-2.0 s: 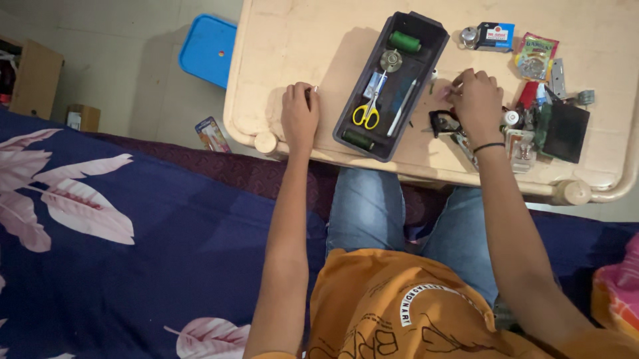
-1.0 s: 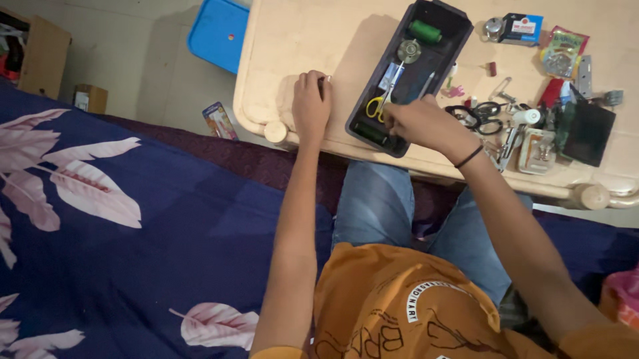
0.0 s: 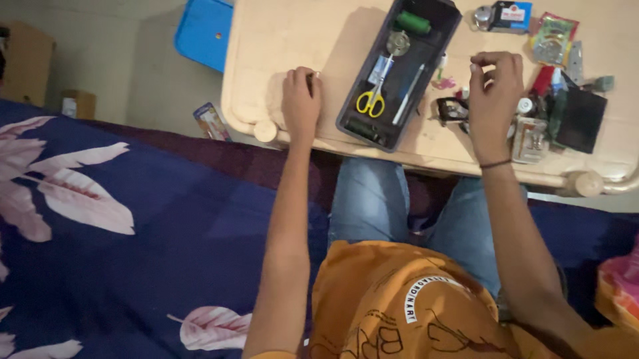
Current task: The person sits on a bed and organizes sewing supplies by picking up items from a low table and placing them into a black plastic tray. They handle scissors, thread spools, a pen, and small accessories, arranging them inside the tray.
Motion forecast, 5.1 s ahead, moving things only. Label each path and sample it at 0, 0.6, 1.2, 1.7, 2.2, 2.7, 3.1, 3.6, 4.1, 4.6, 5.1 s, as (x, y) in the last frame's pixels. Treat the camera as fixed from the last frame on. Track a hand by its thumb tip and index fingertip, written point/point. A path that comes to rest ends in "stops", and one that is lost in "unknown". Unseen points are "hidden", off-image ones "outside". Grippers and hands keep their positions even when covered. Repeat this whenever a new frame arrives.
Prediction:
small pink-handled tool: (443, 84) (434, 82) (379, 137) stops
small white stick: (462, 93) (462, 93) (462, 93) (462, 93) (462, 93) (462, 94) (462, 95) (462, 96) (415, 95) (375, 124) (377, 130)
right hand: (474, 66)/(478, 60) (433, 88)/(444, 76) (386, 135)/(384, 132) (378, 132)/(382, 128) (490, 78)/(490, 77) (457, 90)/(462, 78) (448, 99)/(456, 90) (458, 105)/(462, 89) (415, 99)/(415, 91) (378, 123)/(376, 120) (383, 125)/(383, 131)

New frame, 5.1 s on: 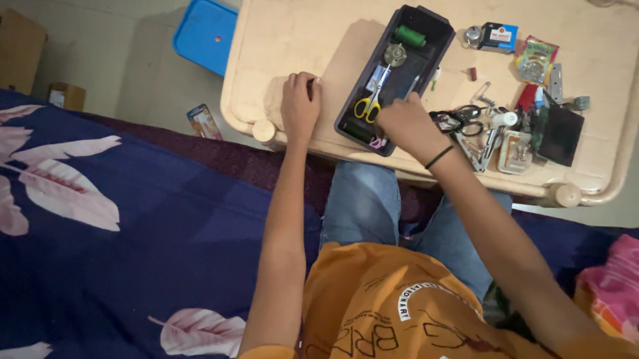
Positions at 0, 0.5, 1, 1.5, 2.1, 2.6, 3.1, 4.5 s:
black coiled band: (444, 122) (444, 122) (444, 122) (444, 122) (444, 122) (444, 122) (447, 124) (437, 111)
black-handled scissors: (471, 120) (471, 120) (471, 120) (471, 120) (471, 120) (473, 120) (474, 114) (466, 96)
right hand: (385, 132)/(386, 138) (384, 132)/(384, 138) (483, 114)/(483, 109) (481, 122)/(484, 111) (487, 114)/(493, 110) (476, 121)/(472, 112) (478, 110)/(468, 105) (480, 111)/(480, 99)

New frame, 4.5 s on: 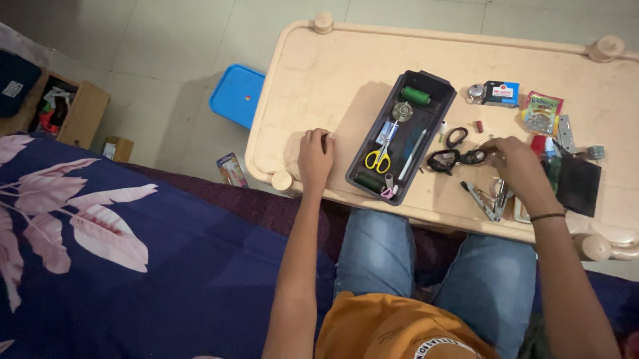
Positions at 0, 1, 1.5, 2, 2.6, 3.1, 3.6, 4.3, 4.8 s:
small silver clip: hidden hidden (432, 162) (387, 182) stops
black coiled band: (442, 161) (437, 152) (437, 152) (437, 152) (437, 152) (437, 152) (452, 149) (456, 144) (459, 140)
black-handled scissors: (466, 149) (456, 144) (456, 144) (456, 144) (456, 144) (458, 145) (482, 144) hidden hidden
right hand: (489, 158)/(488, 147) (481, 166)/(489, 158) (438, 167)/(437, 157) (387, 178)/(386, 179) (398, 163)/(400, 157) (461, 168)/(469, 149) (472, 167)/(490, 150) (469, 141)/(472, 128) (460, 148)/(466, 138)

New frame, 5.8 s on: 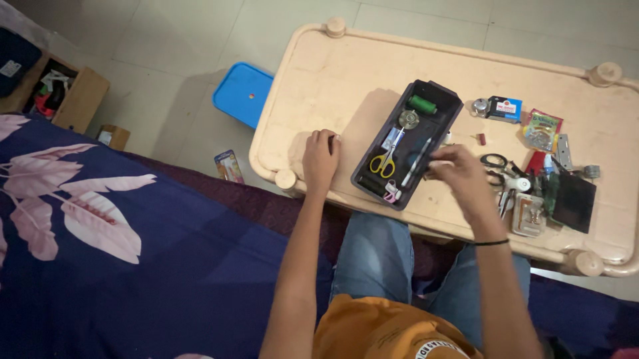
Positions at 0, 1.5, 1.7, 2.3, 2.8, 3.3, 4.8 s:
black coiled band: (434, 168) (382, 165) stops
black-handled scissors: (495, 170) (495, 170) (495, 170) (495, 170) (479, 164) (494, 164) (483, 173)
right hand: (433, 167)/(436, 157) (390, 156)/(392, 148) (393, 155)/(393, 146) (398, 151)/(402, 146) (478, 171)/(485, 157) (489, 153)/(495, 145) (486, 158)/(476, 156)

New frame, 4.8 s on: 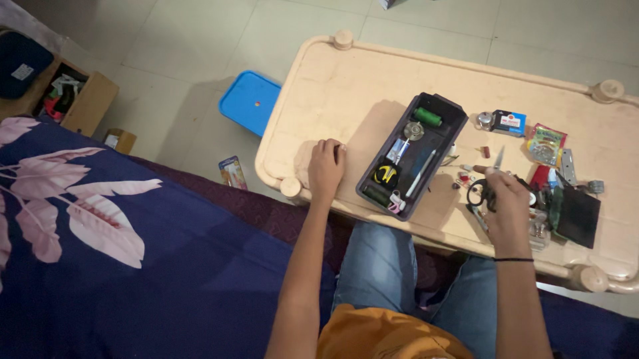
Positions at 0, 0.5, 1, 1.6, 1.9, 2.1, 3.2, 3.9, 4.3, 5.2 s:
black-handled scissors: (486, 186) (486, 181) (480, 177) (475, 183) (477, 185) (479, 183) (487, 178) (442, 178) (438, 162) (451, 155)
right hand: (490, 172)/(479, 169) (502, 176)/(484, 171) (503, 175)/(497, 176) (489, 177)/(488, 173) (491, 174)/(487, 168) (492, 172)/(485, 174) (498, 170)/(503, 167) (444, 168)/(436, 168) (449, 162)/(442, 154) (435, 179)/(434, 168)

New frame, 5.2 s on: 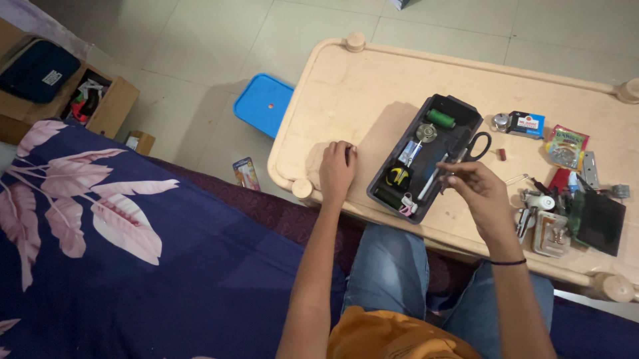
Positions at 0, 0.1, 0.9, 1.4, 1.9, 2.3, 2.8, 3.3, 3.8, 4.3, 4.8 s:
black-handled scissors: (467, 156) (467, 154) (458, 131) (439, 139) (434, 142) (432, 140) (434, 147) (433, 148) (438, 143) stops
white pen: (431, 178) (431, 178) (431, 178) (431, 178) (431, 178) (423, 185) (429, 176) (429, 176) (420, 189) (426, 191) (433, 176)
right hand: (450, 180)/(449, 168) (448, 178)/(448, 162) (457, 133)/(453, 125) (446, 149)/(438, 140) (441, 151)/(436, 144) (440, 159)/(436, 160) (445, 151)/(445, 134) (446, 145)/(444, 133) (425, 184)/(423, 183) (430, 178)/(427, 183) (537, 175)/(536, 171)

